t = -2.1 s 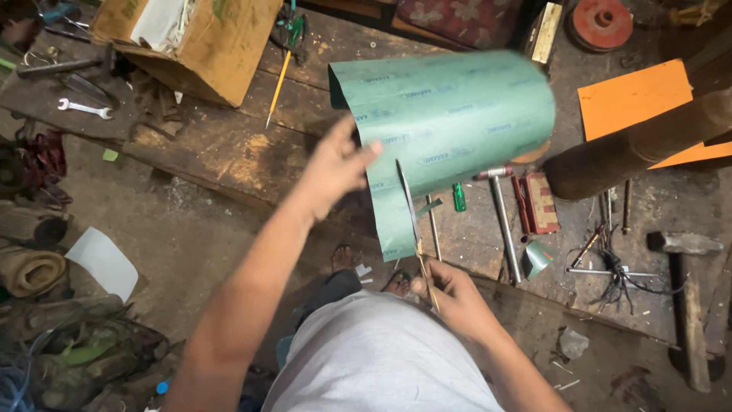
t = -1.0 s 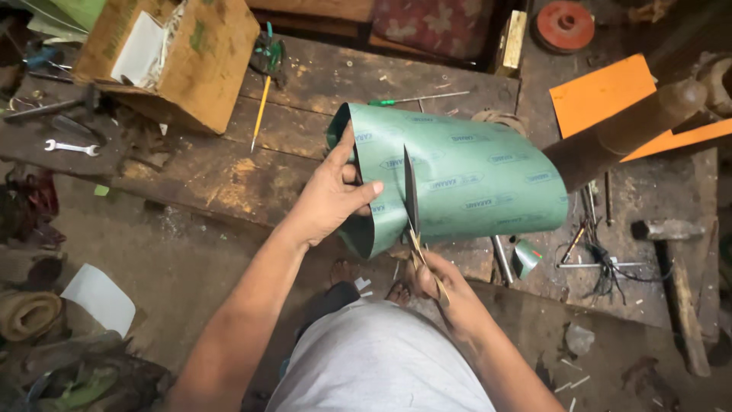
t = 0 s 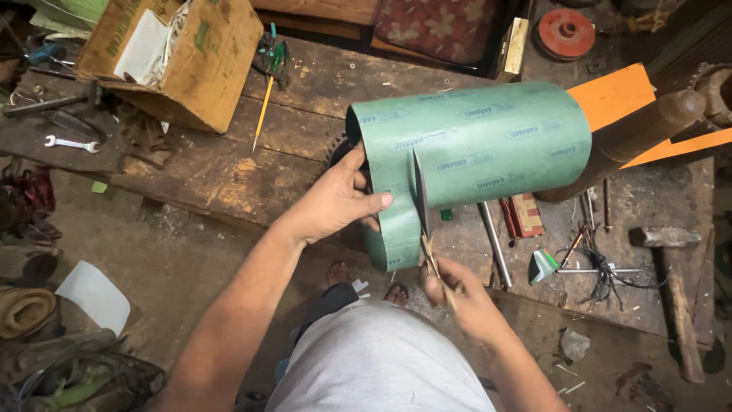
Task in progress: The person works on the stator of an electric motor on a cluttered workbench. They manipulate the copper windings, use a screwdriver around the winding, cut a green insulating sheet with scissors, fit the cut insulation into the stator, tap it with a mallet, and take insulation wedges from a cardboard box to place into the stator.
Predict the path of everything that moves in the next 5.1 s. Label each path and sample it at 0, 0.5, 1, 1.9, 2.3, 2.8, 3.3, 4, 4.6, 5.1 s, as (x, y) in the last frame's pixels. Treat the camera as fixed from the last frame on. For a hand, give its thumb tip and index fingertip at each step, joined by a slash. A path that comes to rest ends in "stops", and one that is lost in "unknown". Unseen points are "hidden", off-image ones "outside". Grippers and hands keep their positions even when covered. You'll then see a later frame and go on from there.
rolled green insulating sheet: (469, 147) (448, 122) (437, 118) (459, 114) (475, 122) (478, 111) (454, 123) (463, 126) (476, 138) (476, 141)
brass-handled scissors: (426, 238) (429, 243) (430, 241) (429, 245) (423, 232) (424, 241) (432, 237) (427, 227) (429, 214) (431, 197)
left hand: (389, 199)/(380, 136) (381, 178)/(380, 146) (385, 176)/(384, 132) (375, 147)/(367, 112) (398, 187)/(383, 123) (378, 129)/(371, 98) (391, 171)/(381, 125) (395, 166)/(383, 112) (405, 156)/(386, 87) (403, 160)/(402, 136)
right hand: (425, 281)/(423, 283) (425, 284)/(421, 284) (425, 289)/(438, 293) (427, 291)/(441, 294) (427, 278)/(423, 277) (419, 287)/(435, 287) (422, 276)/(440, 284) (421, 273)/(437, 282) (418, 256)/(411, 253) (424, 225)/(425, 237)

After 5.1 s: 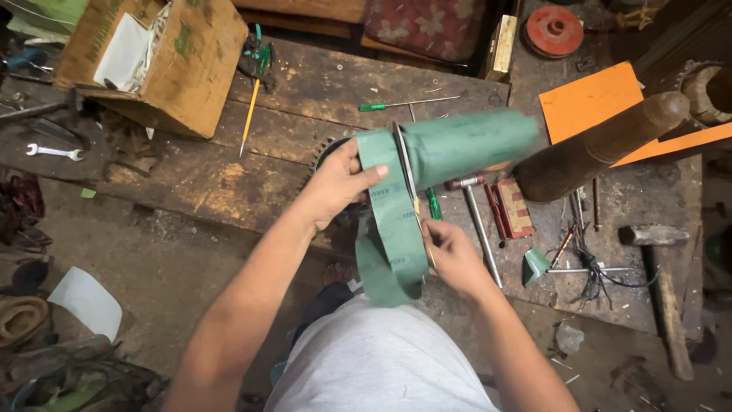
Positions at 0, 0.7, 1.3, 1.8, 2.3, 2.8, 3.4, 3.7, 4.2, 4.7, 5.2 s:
rolled green insulating sheet: (463, 145) (463, 182) (453, 169) (443, 109) (335, 19) outside (300, 93) (313, 88) (198, 57) (106, 41) (127, 40)
long curled green insulation strip: hidden (280, 187) (81, 137) (86, 116) (127, 144) (94, 103) (279, 177) (365, 223) (355, 204) (340, 174) (363, 138)
brass-handled scissors: (416, 206) (471, 225) (446, 214) (425, 205) stops
left hand: (386, 170)/(386, 145) (176, 167)/(157, 163) (51, 170)/(56, 165) (104, 158)/(99, 150) (155, 165)/(157, 166) (145, 141)/(152, 132) (245, 97)/(245, 47) (241, 105)/(239, 57) (90, 76)/(47, 34) (78, 73)/(9, 30) (285, 109)/(287, 105)
right hand: (410, 234)/(412, 245) (454, 236)/(468, 246) (412, 199)/(471, 175) (414, 144)/(461, 124) (287, 64)/(328, 26) (101, 79)/(111, 43) (312, 143)/(359, 111) (425, 199)/(456, 181) unknown

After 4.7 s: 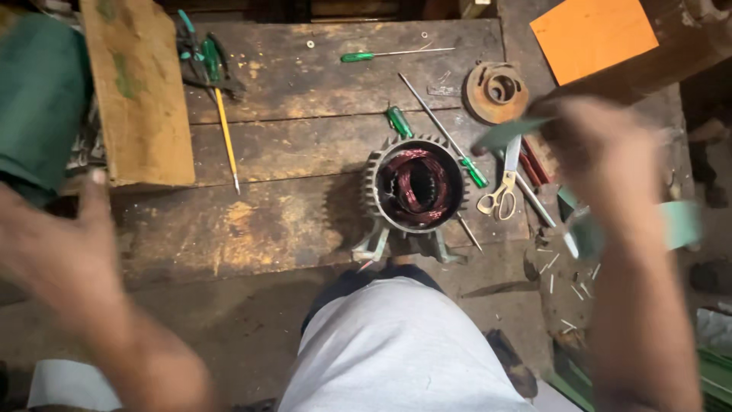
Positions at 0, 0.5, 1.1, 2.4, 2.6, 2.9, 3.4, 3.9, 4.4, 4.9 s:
rolled green insulating sheet: (38, 103) (61, 90) stops
long curled green insulation strip: (589, 232) (595, 187) (554, 215) (575, 124) (584, 116) (579, 206) stops
short green insulation piece: hidden hidden hidden hidden hidden (606, 158) (642, 178) (699, 135) (693, 167) (688, 197)
brass-handled scissors: (508, 181) (508, 181) (508, 181) (580, 179) (578, 163) (603, 169) (650, 171) (613, 224) (638, 205) (636, 203)
left hand: (119, 189)/(2, 170) (410, 150)/(401, 143) (517, 174)/(501, 159) (610, 127)/(594, 125) (607, 124)/(590, 123) (597, 144)/(615, 131) (651, 180)/(623, 166) (709, 141)/(667, 148) (699, 173)/(659, 176) (726, 158)/(684, 150)
right hand: (552, 134)/(550, 116) (473, 160)/(479, 140) (548, 172)/(556, 141) (607, 201)/(581, 215) (598, 187)/(582, 202) (631, 198)/(594, 203) (639, 207)/(632, 200) (641, 274)/(611, 265) (657, 251)/(632, 246) (664, 255)/(628, 250)

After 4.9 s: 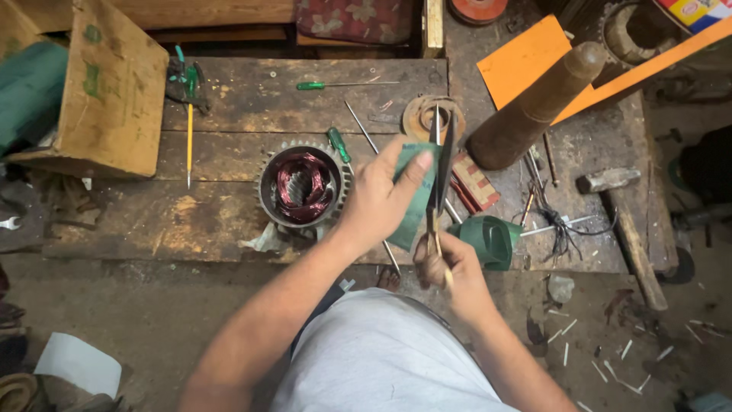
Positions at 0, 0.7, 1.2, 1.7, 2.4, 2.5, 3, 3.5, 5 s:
short green insulation piece: (414, 195) (426, 197) (390, 219) (367, 230) (268, 163) (261, 148) (248, 143) (230, 144) (265, 133)
brass-handled scissors: (435, 214) (451, 191) (430, 215) (426, 236) (377, 223) stops
left hand: (424, 152)/(419, 149) (427, 253)/(437, 244) (398, 180)/(402, 179) (386, 192)/(380, 196) (233, 157)/(226, 155) (226, 145)/(220, 142) (220, 145)/(219, 135) (210, 156)/(209, 148) (245, 161)/(239, 153)
right hand: (425, 264)/(419, 261) (446, 230)/(432, 234) (421, 261)/(414, 258) (421, 285)/(434, 281) (377, 210)/(378, 192) (331, 177)/(332, 154) (271, 142)/(268, 133) (249, 147)/(246, 139) (284, 138)/(284, 127)

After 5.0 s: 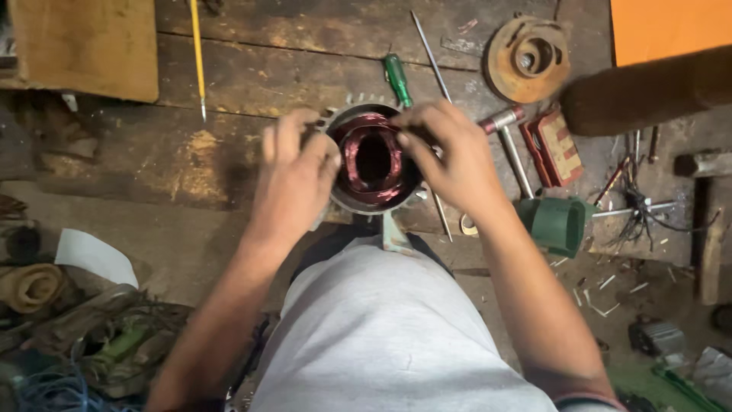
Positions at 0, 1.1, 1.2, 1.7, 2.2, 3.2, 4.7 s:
long curled green insulation strip: (556, 224) (556, 224) (556, 224) (543, 223) (530, 222) (688, 139) (688, 139)
short green insulation piece: (372, 126) (332, 134) (331, 135) hidden hidden hidden hidden
red-tipped mallet with metal handle: (514, 158) (514, 158) (514, 158) (514, 158) (514, 158) (513, 155) (449, 160)
finned motor stator with copper windings: (372, 159) (372, 159) (372, 159) (372, 159) (372, 159) (372, 159) (384, 151)
left hand: (339, 158)/(332, 148) (300, 170)/(288, 172) (299, 171)/(290, 172) (266, 187)/(262, 171) (250, 194)/(249, 183) (330, 256)/(324, 247) (325, 178)/(283, 133)
right hand: (400, 138)/(402, 123) (371, 156)/(370, 143) (372, 155)/(371, 143) (440, 189)/(442, 180) (498, 243)/(530, 242) (518, 197)/(533, 188) (481, 227)/(427, 187)

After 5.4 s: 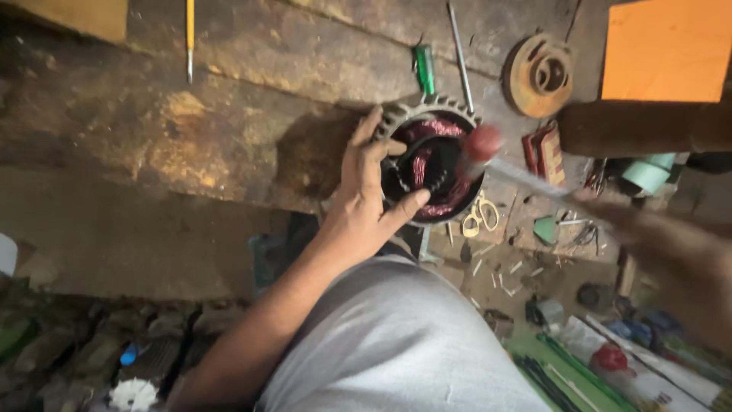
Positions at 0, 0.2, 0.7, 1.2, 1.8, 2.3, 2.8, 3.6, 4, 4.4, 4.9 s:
red-tipped mallet with metal handle: (524, 177) (541, 155) (479, 196) (615, 64) (501, 209) (506, 298) (555, 130) (514, 220) (538, 196) (523, 216) (533, 269)
finned motor stator with copper windings: (432, 166) (431, 162) (431, 166) (432, 164) (428, 160) (430, 163) (430, 164) (431, 163) (427, 165) (420, 166) (391, 166)
left hand: (424, 193)/(392, 140) (422, 193)/(391, 141) (420, 190)/(387, 142) (418, 189)/(388, 145) (414, 188)/(384, 151) (400, 173)/(375, 144) (420, 195)/(402, 144) (423, 193)/(408, 142) (420, 193)/(408, 145) (421, 195)/(410, 146) (399, 223)/(415, 194)
right hand: (591, 258)/(570, 214) (582, 259)/(563, 212) (555, 258)/(539, 219) (581, 258)/(567, 203) (597, 292)/(568, 267) (548, 254)/(534, 270) (612, 210)/(591, 186) (597, 288)/(574, 254) (601, 286)/(583, 245) (594, 294)/(578, 253) (533, 335)/(551, 309)

